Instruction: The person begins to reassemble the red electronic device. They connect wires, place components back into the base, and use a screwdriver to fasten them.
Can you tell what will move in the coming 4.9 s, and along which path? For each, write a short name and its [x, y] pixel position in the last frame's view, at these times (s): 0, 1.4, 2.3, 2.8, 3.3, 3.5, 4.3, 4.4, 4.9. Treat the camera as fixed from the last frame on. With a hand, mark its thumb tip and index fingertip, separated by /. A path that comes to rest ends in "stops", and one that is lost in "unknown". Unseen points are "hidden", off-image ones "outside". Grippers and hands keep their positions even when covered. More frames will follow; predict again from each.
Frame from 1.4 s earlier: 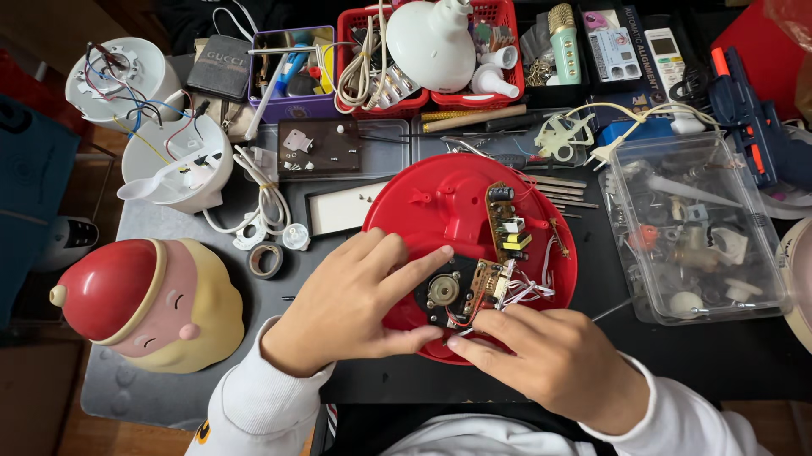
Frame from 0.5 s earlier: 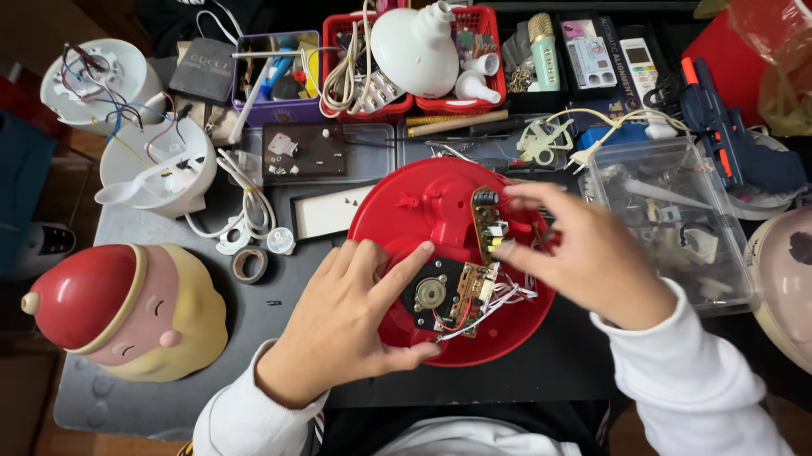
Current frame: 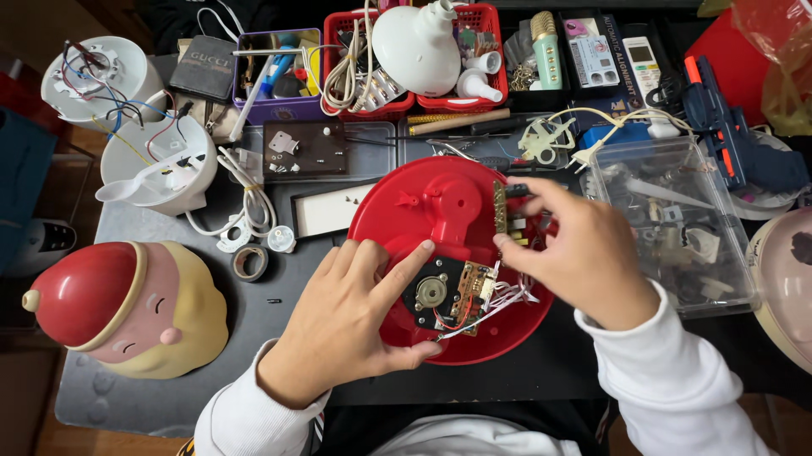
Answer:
red round cover with motor and control board: [452, 258] [471, 258] [473, 255] [473, 255] [480, 257] [485, 267] [400, 259] [383, 260] [350, 246]
green and yellow power circuit board: [506, 220] [545, 193] [587, 233] [612, 245] [596, 245] [599, 241] [601, 214] [591, 213] [552, 200]
left hand: [445, 345]/[429, 241] [420, 327]/[417, 287] [517, 327]/[499, 324] [561, 240]/[546, 243] [400, 208]/[385, 203] [411, 214]/[393, 231] [328, 263]/[312, 301] [312, 273]/[296, 313] [264, 274]/[278, 251]
right hand: [502, 240]/[510, 184] [536, 215]/[568, 152] [560, 246]/[585, 191] [564, 273]/[610, 235] [569, 254]/[606, 219] [572, 249]/[609, 213] [590, 212]/[620, 182] [576, 211]/[604, 185] [527, 209]/[556, 173]

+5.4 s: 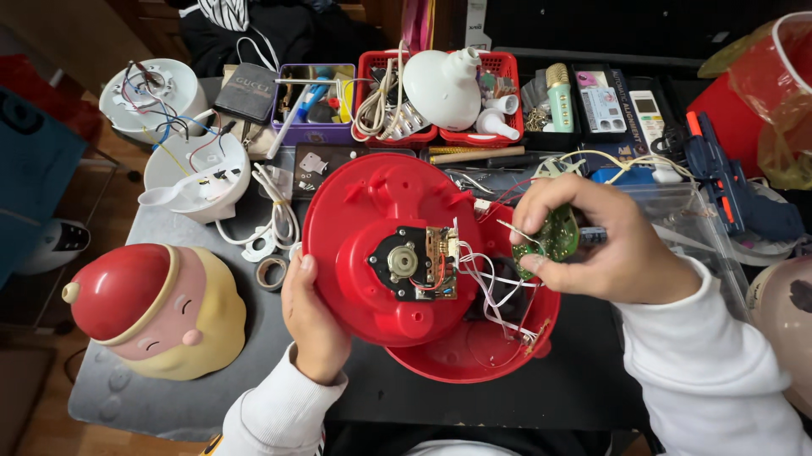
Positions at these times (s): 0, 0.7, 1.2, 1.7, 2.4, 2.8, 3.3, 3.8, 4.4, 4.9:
red round cover with motor and control board: [391, 250] [412, 261] [422, 247] [438, 246] [438, 246] [438, 246] [438, 246] [438, 246] [438, 236] [433, 215]
green and yellow power circuit board: [551, 241] [556, 262] [580, 290] [573, 317] [585, 319] [584, 318] [585, 314] [586, 303] [578, 303] [552, 287]
small narrow circuit board on white wire: [518, 233] [524, 259] [539, 280] [530, 308] [538, 306] [538, 306] [541, 304] [545, 289] hidden hidden
left hand: [308, 258]/[324, 273] [340, 283]/[352, 300] [344, 261]/[330, 252] [317, 285]/[318, 272] [418, 376]/[475, 336] [453, 402]/[442, 375] [475, 373]/[467, 360] [442, 362]/[461, 351] [439, 335]/[453, 317] [402, 291]/[416, 282]
right hand: [518, 261]/[535, 232] [529, 288]/[549, 253] [543, 310]/[564, 284] [531, 334]/[554, 326] [544, 331]/[562, 326] [543, 331]/[560, 327] [545, 328]/[561, 323] [553, 311]/[559, 306] [559, 308]/[557, 310] [554, 286]/[548, 282]

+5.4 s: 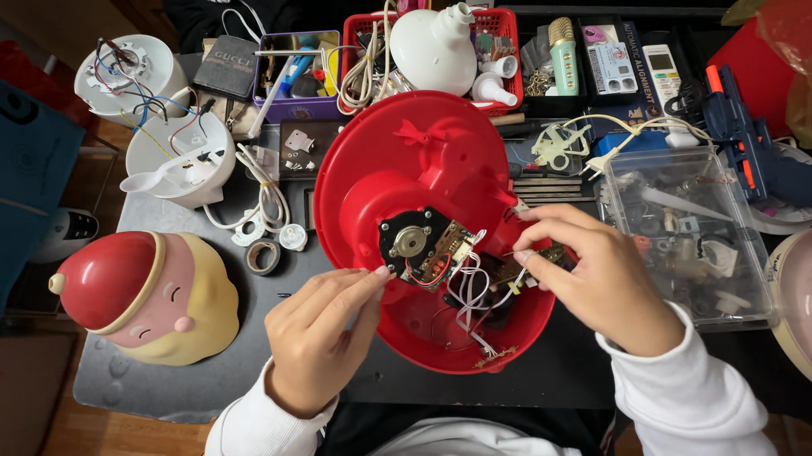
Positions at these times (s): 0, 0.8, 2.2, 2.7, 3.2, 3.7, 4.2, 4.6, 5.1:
red round cover with motor and control board: [412, 195] [412, 208] stops
green and yellow power circuit board: [530, 269] [518, 287] [507, 275] stops
small narrow circuit board on white wire: hidden [514, 259] [431, 330] [426, 324] [416, 314] [410, 312] stops
left hand: [376, 279]/[384, 275] [375, 307]/[391, 305] [418, 322]/[409, 306] [419, 322]/[406, 309] [409, 314]/[392, 316] [406, 313]/[391, 317] stops
right hand: [525, 254]/[520, 251] [524, 270]/[525, 264] [452, 339]/[454, 344] [450, 334]/[447, 341] [435, 321]/[435, 321] [446, 310]/[430, 321] [441, 316]/[426, 326] [440, 313]/[430, 321] [441, 308]/[429, 320]

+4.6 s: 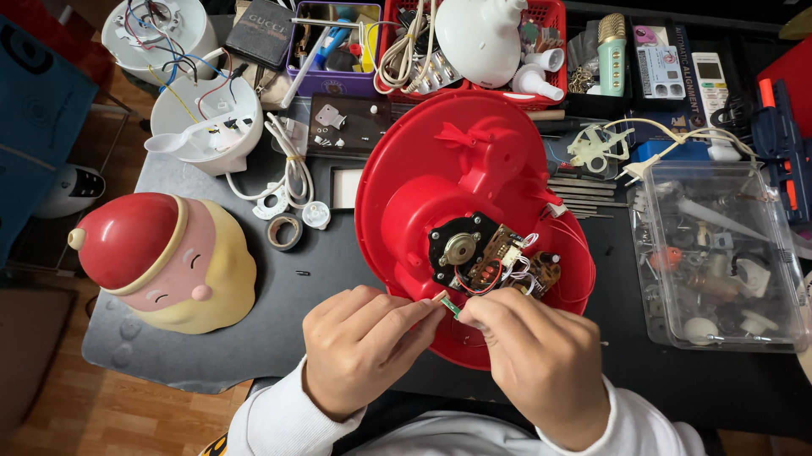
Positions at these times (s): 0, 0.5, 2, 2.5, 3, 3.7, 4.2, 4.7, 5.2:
small narrow circuit board on white wire: [448, 303] [446, 301] [442, 298] [438, 296] [436, 292] [430, 293] [430, 294] [432, 286] [433, 287]
left hand: [440, 301]/[425, 306] [438, 302]/[426, 307] [439, 299]/[423, 296] [442, 301]/[425, 301] [438, 302]/[427, 300] [437, 296]/[429, 284] [417, 297]/[407, 297] [412, 278]/[412, 279] [410, 277]/[412, 278]
right hand: [480, 306]/[468, 313] [480, 301]/[466, 312] [458, 301]/[455, 296] [457, 299]/[450, 293] [461, 296]/[448, 293] [470, 288]/[448, 288] [470, 289]/[450, 290] [464, 305]/[450, 298] [454, 319]/[448, 299]

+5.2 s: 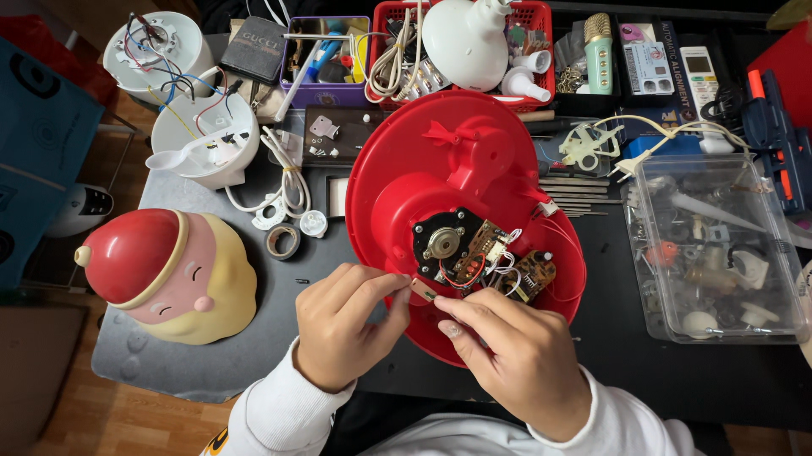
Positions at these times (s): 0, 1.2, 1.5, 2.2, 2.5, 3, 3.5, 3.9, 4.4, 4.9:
red round cover with motor and control board: [443, 200] [443, 200] [443, 200] [443, 189] [442, 189] [449, 223] [460, 238] stops
green and yellow power circuit board: [530, 275] [530, 275] [530, 275] [530, 275] [530, 275] [530, 275] [530, 275] [530, 275] [563, 310] [591, 305]
small narrow circuit board on white wire: [424, 290] [424, 290] [424, 288] [412, 271] [412, 271] [427, 278] [451, 309] stops
left hand: [401, 281]/[403, 282] [431, 292]/[415, 290] [429, 292]/[385, 261] [422, 278]/[390, 186] [421, 276]/[388, 183] [438, 283]/[385, 196] [467, 310]/[427, 216] [466, 312]/[469, 248] stops
right hand: [445, 321]/[439, 301] [457, 343]/[443, 312] [475, 319]/[514, 264] [446, 293]/[478, 232] [474, 299]/[479, 227] [512, 309]/[484, 230] [531, 329]/[484, 252] [598, 302]/[598, 258] [564, 334]/[579, 305] [603, 309]/[560, 271]

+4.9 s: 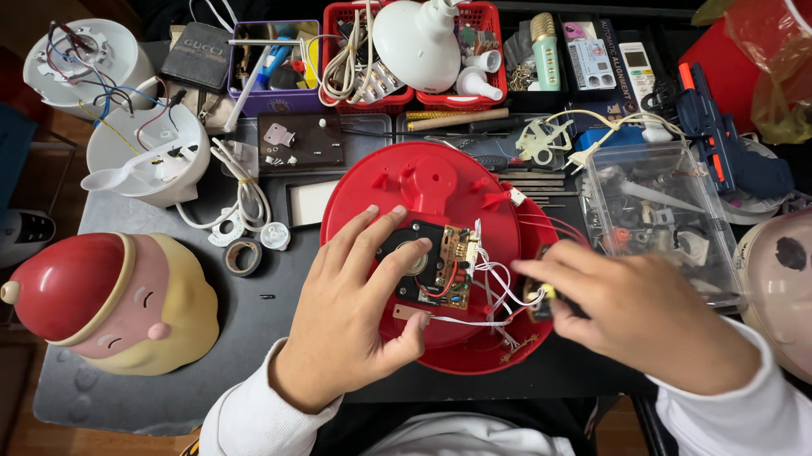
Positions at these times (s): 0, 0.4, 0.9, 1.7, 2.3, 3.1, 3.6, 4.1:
green and yellow power circuit board: [548, 296] [610, 232] [607, 225] [592, 246] [632, 309] [581, 316] [536, 333] [524, 344]
small narrow circuit board on white wire: [410, 314] [410, 313] [410, 314] [411, 314] [410, 312] [403, 302] [392, 294] hidden
left hand: [425, 315]/[425, 250] [422, 315]/[425, 247] [424, 317]/[426, 249] [422, 315]/[425, 248] [422, 314]/[425, 248] [415, 305]/[420, 241] [402, 291]/[397, 258] [392, 281]/[384, 285]
right hand: [564, 297]/[522, 264] [595, 245]/[600, 241] [636, 259]/[615, 257] [575, 266]/[589, 224] [611, 312]/[614, 232] [589, 296]/[556, 242] [569, 324]/[549, 295] [564, 338]/[555, 314]

